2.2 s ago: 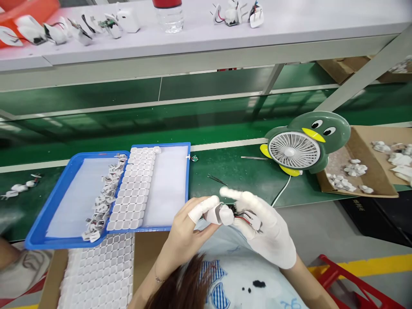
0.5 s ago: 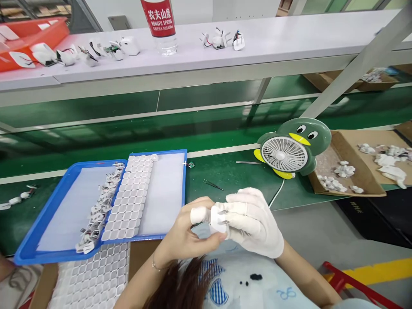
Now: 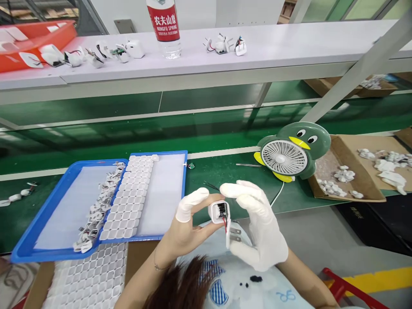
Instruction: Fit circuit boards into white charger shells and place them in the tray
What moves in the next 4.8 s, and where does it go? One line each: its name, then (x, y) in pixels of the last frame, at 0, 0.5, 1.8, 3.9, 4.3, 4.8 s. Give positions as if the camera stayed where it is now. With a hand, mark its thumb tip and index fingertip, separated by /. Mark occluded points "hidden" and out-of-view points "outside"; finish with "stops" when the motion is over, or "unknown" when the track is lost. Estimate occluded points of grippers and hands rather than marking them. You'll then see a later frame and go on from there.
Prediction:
white charger shell: (219, 212) (214, 213) (218, 220) (112, 172) hidden hidden
circuit board with wired plug cap: (223, 211) (219, 213) (224, 219) (112, 171) hidden hidden
left hand: (222, 222)/(222, 202) (224, 226)/(217, 200) (229, 232)/(228, 218) (108, 169)/(110, 169) (101, 166)/(107, 163) (108, 218)/(114, 219)
right hand: (229, 233)/(231, 207) (227, 233)/(223, 218) (232, 236)/(228, 214) (154, 239)/(148, 215) (104, 216)/(127, 186) (88, 224)/(119, 192)

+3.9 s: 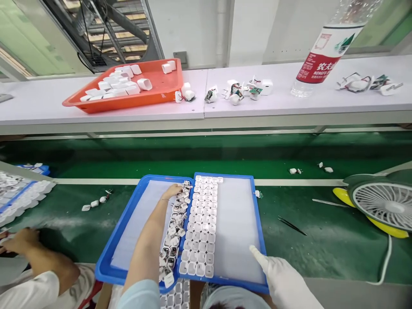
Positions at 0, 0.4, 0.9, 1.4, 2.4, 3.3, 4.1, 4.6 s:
white charger shell: (220, 180) (220, 180) (220, 180) (220, 180) (220, 180) (218, 176) (219, 182) (238, 198)
circuit board with wired plug cap: (326, 167) (326, 167) (326, 167) (326, 167) (326, 167) (277, 162) (271, 164) (266, 166)
left hand: (185, 182)/(183, 182) (203, 183)/(203, 180) (274, 263)/(282, 267) (348, 271)/(344, 268) (339, 217)/(343, 212) (224, 177)/(222, 175) (223, 180)/(223, 178) (250, 195)/(241, 191)
right hand: (270, 286)/(247, 247) (270, 260)/(269, 220) (321, 289)/(270, 228) outside/(322, 224) unknown

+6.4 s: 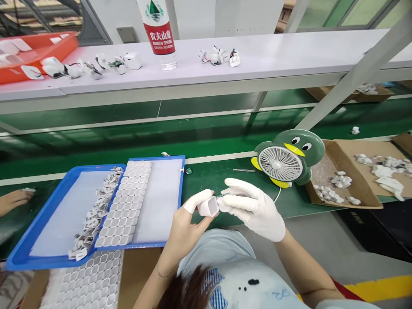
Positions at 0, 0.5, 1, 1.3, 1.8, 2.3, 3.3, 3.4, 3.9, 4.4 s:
white charger shell: (209, 207) (215, 209) (222, 227) hidden (222, 218) (150, 225) outside outside outside outside
circuit board with wired plug cap: (224, 204) (225, 203) (222, 211) (225, 208) (216, 189) (180, 198) (111, 221) (106, 215) (88, 202) (102, 201)
black tweezers: hidden hidden hidden hidden hidden hidden (204, 199) (200, 197) (167, 214) (154, 210)
left hand: (215, 212)/(210, 193) (214, 210)/(212, 196) (222, 219)/(221, 205) (224, 219)/(218, 208) (217, 192)/(215, 198) (180, 196)/(185, 203) (104, 223)/(119, 220) (97, 217)/(108, 219) (60, 208)/(82, 209) (84, 201)/(101, 201)
right hand: (229, 207)/(220, 205) (228, 210)/(219, 188) (245, 243)/(247, 176) (230, 224)/(230, 205) (220, 216)/(220, 189) (201, 217)/(196, 197) (194, 193)/(197, 188) (189, 192)/(191, 189) (128, 216)/(129, 203) (121, 226)/(127, 211)

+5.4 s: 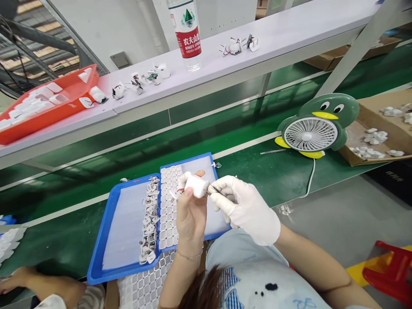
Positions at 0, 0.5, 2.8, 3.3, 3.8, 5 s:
white charger shell: (197, 185) (203, 189) (139, 185) (140, 183) hidden hidden
circuit board with wired plug cap: (181, 192) (184, 194) (142, 185) (143, 182) hidden hidden
black tweezers: (219, 192) (222, 195) (234, 183) stops
white charger shell: hidden hidden (183, 242) (183, 242) (185, 238) (245, 184)
circuit board with wired plug cap: (218, 165) (218, 165) (218, 165) (218, 165) (217, 166) (272, 155)
left hand: (190, 185)/(192, 176) (204, 190)/(195, 180) (138, 180)/(138, 180) (150, 186)/(147, 182) (194, 226)/(192, 219) (259, 183)/(240, 171)
right hand: (212, 195)/(212, 194) (212, 204)/(222, 200) unknown

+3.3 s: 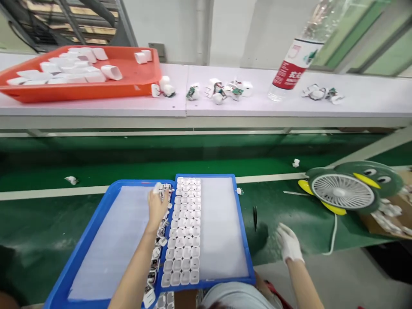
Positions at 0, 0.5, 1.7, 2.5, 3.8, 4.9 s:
white charger shell: (194, 277) (199, 274) (324, 238) (311, 220) (394, 250) outside
circuit board with wired plug cap: (240, 191) (241, 190) (363, 215) (353, 216) (408, 248) outside
left hand: (174, 196)/(170, 189) (219, 263)/(217, 253) (346, 246)/(330, 226) (327, 228)/(308, 215) (379, 257)/(383, 241) (406, 262)/outside
right hand: (276, 220)/(276, 218) (246, 189)/(246, 185) (410, 234)/(389, 211) (379, 230)/(366, 210) (396, 251)/(400, 229) (390, 249)/(406, 256)

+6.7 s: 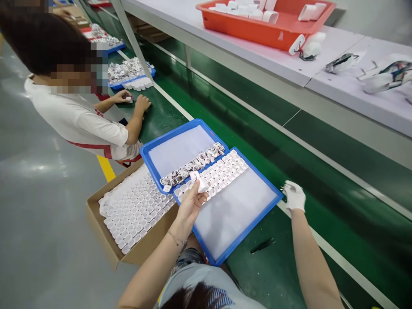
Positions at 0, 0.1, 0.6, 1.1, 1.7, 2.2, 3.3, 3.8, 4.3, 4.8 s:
white charger shell: (202, 185) (196, 187) (154, 172) (162, 181) (168, 174) stops
circuit board with wired plug cap: (196, 178) (190, 182) (155, 171) (166, 182) (170, 179) stops
white charger shell: hidden hidden hidden (195, 204) (201, 200) outside outside outside outside outside
circuit board with wired plug cap: (285, 190) (293, 197) (320, 280) outside (323, 295) outside outside outside hidden hidden
left hand: (200, 180)/(203, 183) (195, 183)/(196, 186) (159, 168)/(157, 167) (170, 180)/(166, 174) (209, 210)/(208, 206) outside outside outside outside outside
right hand: (287, 182)/(288, 180) (294, 193)/(296, 191) (316, 278)/(326, 277) outside (336, 299)/(328, 282) outside outside outside unknown

